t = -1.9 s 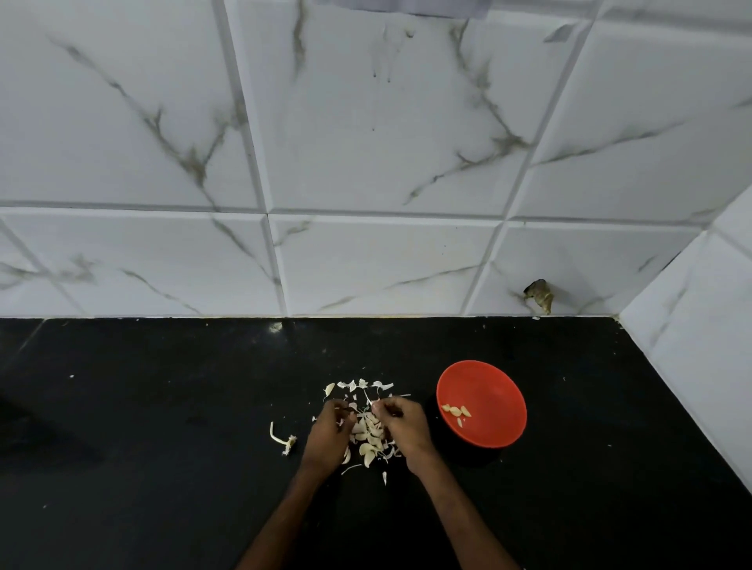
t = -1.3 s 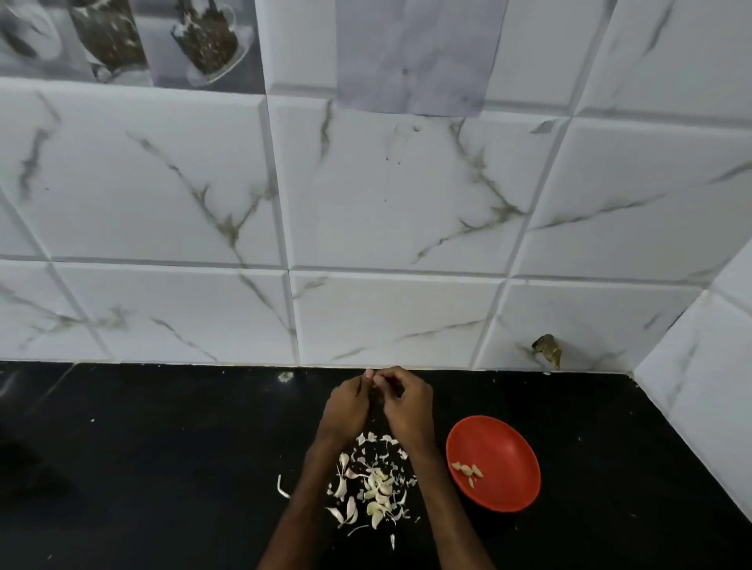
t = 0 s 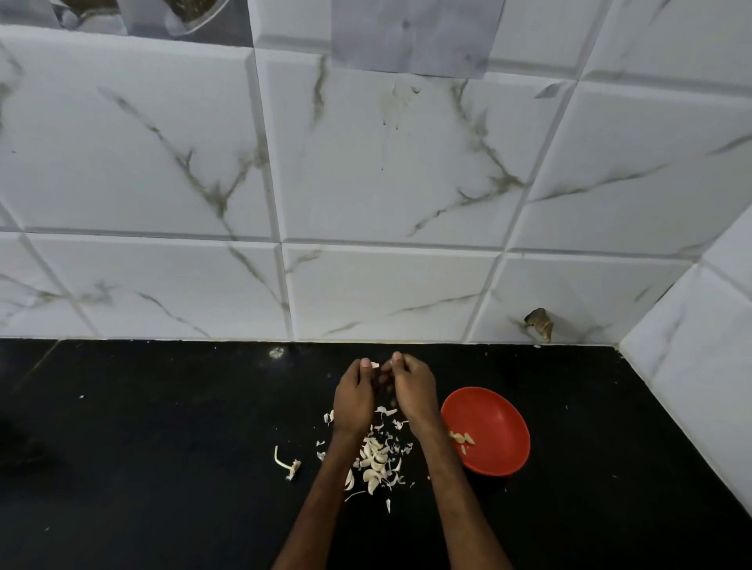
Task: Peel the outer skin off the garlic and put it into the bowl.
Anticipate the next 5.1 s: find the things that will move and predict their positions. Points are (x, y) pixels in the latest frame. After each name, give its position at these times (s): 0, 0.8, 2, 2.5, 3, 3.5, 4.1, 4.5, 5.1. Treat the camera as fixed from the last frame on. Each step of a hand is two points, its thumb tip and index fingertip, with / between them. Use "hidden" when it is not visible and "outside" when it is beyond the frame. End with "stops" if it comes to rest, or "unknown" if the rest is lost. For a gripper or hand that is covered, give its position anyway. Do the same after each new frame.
garlic clove: (375, 365) (378, 370) (373, 372) (368, 368) (374, 364) (356, 359) (374, 366) (386, 370) (378, 364)
left hand: (365, 360)/(378, 381) (374, 365)/(372, 382) (367, 365)/(377, 391) (362, 361)/(372, 391) (369, 370)/(377, 363) (352, 356)/(362, 353) (374, 373)/(376, 369) (381, 375)/(385, 367) (375, 368)/(375, 360)
right hand: (395, 354)/(381, 369) (379, 373)/(382, 395) (379, 372)/(374, 392) (371, 367)/(367, 388) (377, 363)/(374, 384) (375, 375)/(370, 385) (374, 360)/(377, 362) (389, 358)/(383, 365) (383, 365)/(380, 363)

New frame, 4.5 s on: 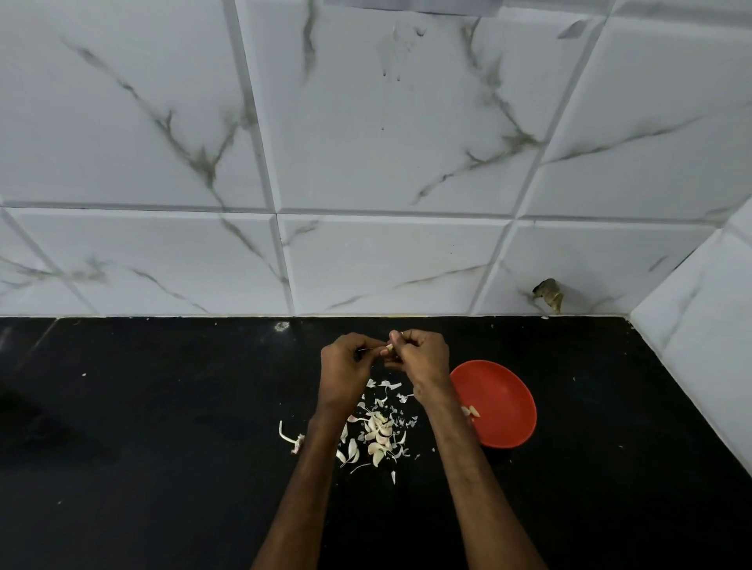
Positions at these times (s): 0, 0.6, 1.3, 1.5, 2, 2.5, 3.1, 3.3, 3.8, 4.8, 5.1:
garlic clove: (389, 347) (381, 340) (375, 346) (374, 348) (372, 350) (374, 345) (372, 346) (378, 350) (369, 344) (380, 344) (389, 351)
left hand: (384, 352)/(388, 344) (377, 344)/(378, 337) (368, 347)/(371, 343) (366, 349)/(371, 346) (361, 346)/(368, 341) (366, 346)/(369, 338) (365, 347)/(364, 339) (370, 352)/(371, 344) (363, 345)/(362, 342) (375, 337)/(369, 360) (382, 348)/(377, 356)
right hand: (392, 334)/(387, 341) (386, 341)/(383, 339) (373, 346)/(374, 346) (372, 347)/(373, 349) (376, 347)/(371, 349) (379, 341)/(374, 345) (375, 338)/(376, 339) (377, 337)/(376, 340) (381, 348)/(381, 342) (381, 332)/(375, 344) (391, 341)/(384, 356)

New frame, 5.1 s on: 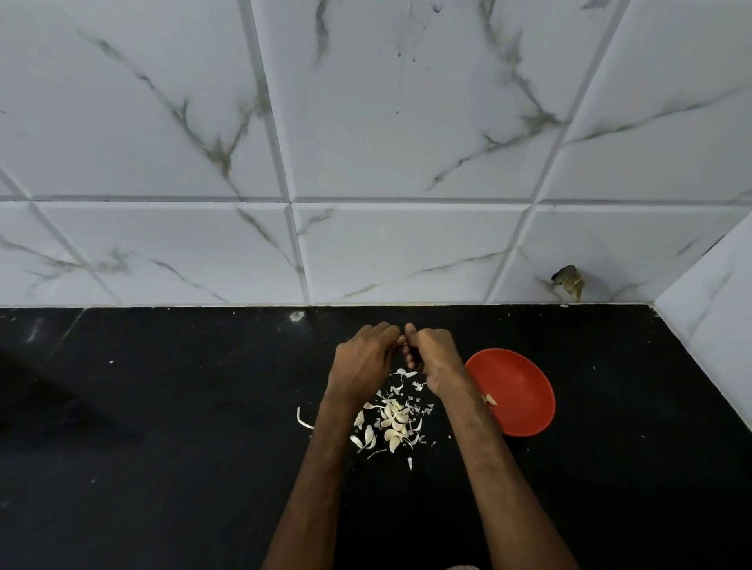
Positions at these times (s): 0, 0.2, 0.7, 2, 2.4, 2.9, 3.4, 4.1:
garlic clove: (404, 338) (388, 328) (391, 329) (400, 329) (395, 328) (388, 317) (392, 325) (378, 322)
left hand: (398, 336)/(393, 344) (381, 318)/(393, 343) (388, 321)/(390, 343) (397, 330)/(392, 351) (392, 332)/(397, 335) (385, 326)/(386, 324) (385, 326)/(390, 323) (378, 327)/(379, 321)
right hand: (406, 329)/(399, 344) (392, 319)/(393, 333) (399, 318)/(393, 342) (407, 317)/(403, 344) (399, 316)/(392, 346) (391, 324)/(392, 324) (397, 323)/(397, 324) (389, 328)/(389, 326)

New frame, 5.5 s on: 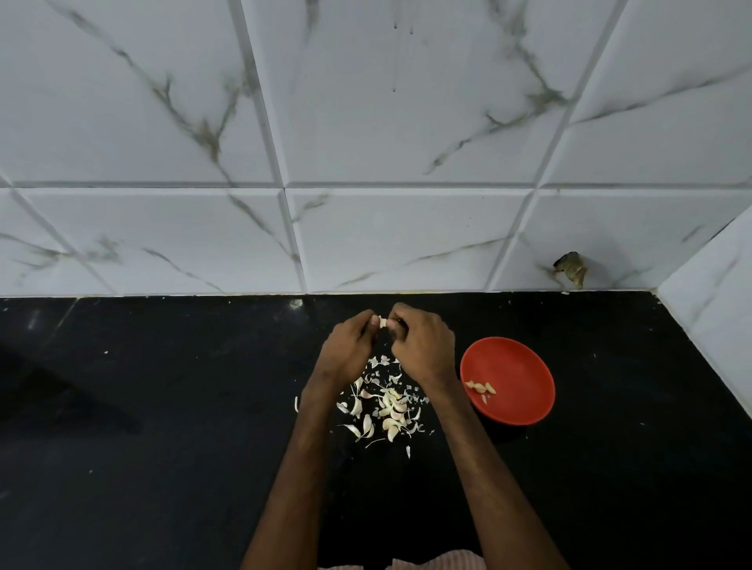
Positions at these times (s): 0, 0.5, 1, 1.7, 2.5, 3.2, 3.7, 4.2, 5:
garlic clove: (383, 322) (387, 316) (382, 315) (383, 315) (376, 307) stops
left hand: (377, 316)/(374, 339) (379, 318)/(381, 331) (382, 324)/(377, 320) (385, 323)/(381, 328) (363, 302)/(376, 320) (367, 300)/(371, 298) (375, 308)/(373, 297) (383, 311)/(377, 300) (378, 309)/(380, 297)
right hand: (393, 321)/(394, 327) (397, 315)/(392, 319) (391, 315)/(392, 313) (386, 312)/(384, 328) (388, 310)/(389, 301) (390, 304)/(387, 306) (384, 307)/(387, 306) (389, 307)/(390, 310) (390, 302)/(389, 294)

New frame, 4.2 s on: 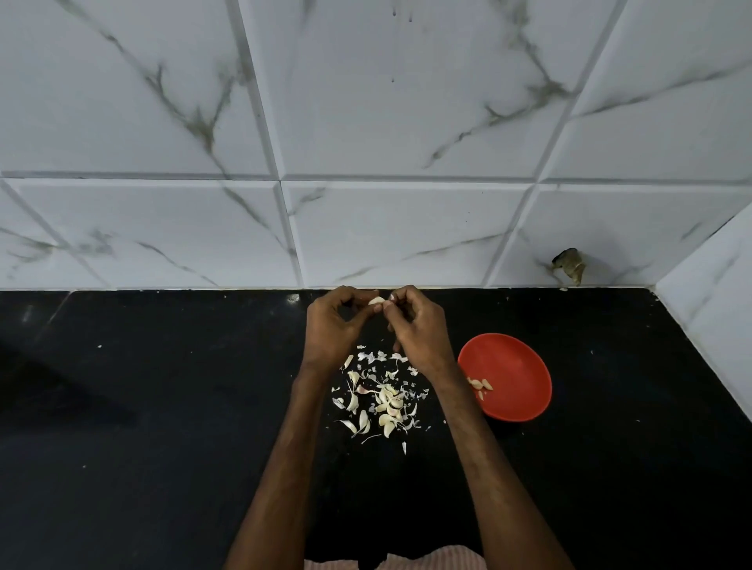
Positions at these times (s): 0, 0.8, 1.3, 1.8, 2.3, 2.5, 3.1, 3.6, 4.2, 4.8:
garlic clove: (377, 301) (373, 302) (381, 302) (378, 310) (384, 323) (385, 313) (361, 303) (364, 302) (380, 313) (374, 311)
left hand: (380, 306)/(374, 296) (375, 305)/(376, 292) (379, 308)/(377, 299) (376, 312)/(382, 303) (380, 320)/(388, 314) (381, 319)/(389, 306) (363, 304)/(372, 298) (362, 300)/(370, 291) (371, 314)/(378, 314) (368, 306)/(371, 326)
right hand: (386, 303)/(387, 306) (387, 298)/(386, 289) (386, 304)/(389, 302) (377, 308)/(379, 299) (386, 313)/(387, 309) (395, 307)/(393, 297) (394, 310)/(393, 303) (383, 303)/(383, 298) (373, 321)/(387, 317) (375, 311)/(370, 334)

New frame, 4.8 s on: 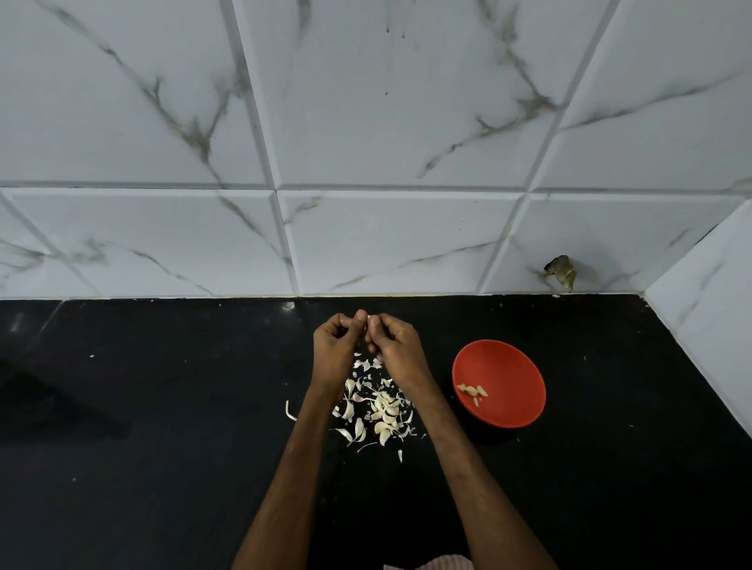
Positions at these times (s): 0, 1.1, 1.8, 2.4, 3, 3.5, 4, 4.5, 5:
garlic clove: (369, 319) (351, 320) (407, 351) (477, 372) (451, 353) (442, 342) (451, 346) (444, 346) (450, 347)
left hand: (363, 313)/(366, 334) (342, 310)/(345, 320) (402, 350)/(392, 343) (469, 372)/(475, 364) (442, 350)/(445, 350) (437, 348)/(442, 335) (447, 346)/(441, 348) (439, 329)/(437, 358) (444, 348)/(446, 344)
right hand: (370, 319)/(365, 341) (380, 334)/(388, 335) (419, 333)/(400, 329) (486, 360)/(464, 350) (450, 351)/(448, 348) (450, 338)/(444, 343) (453, 337)/(447, 345) (448, 335)/(440, 344) (454, 333)/(448, 345)

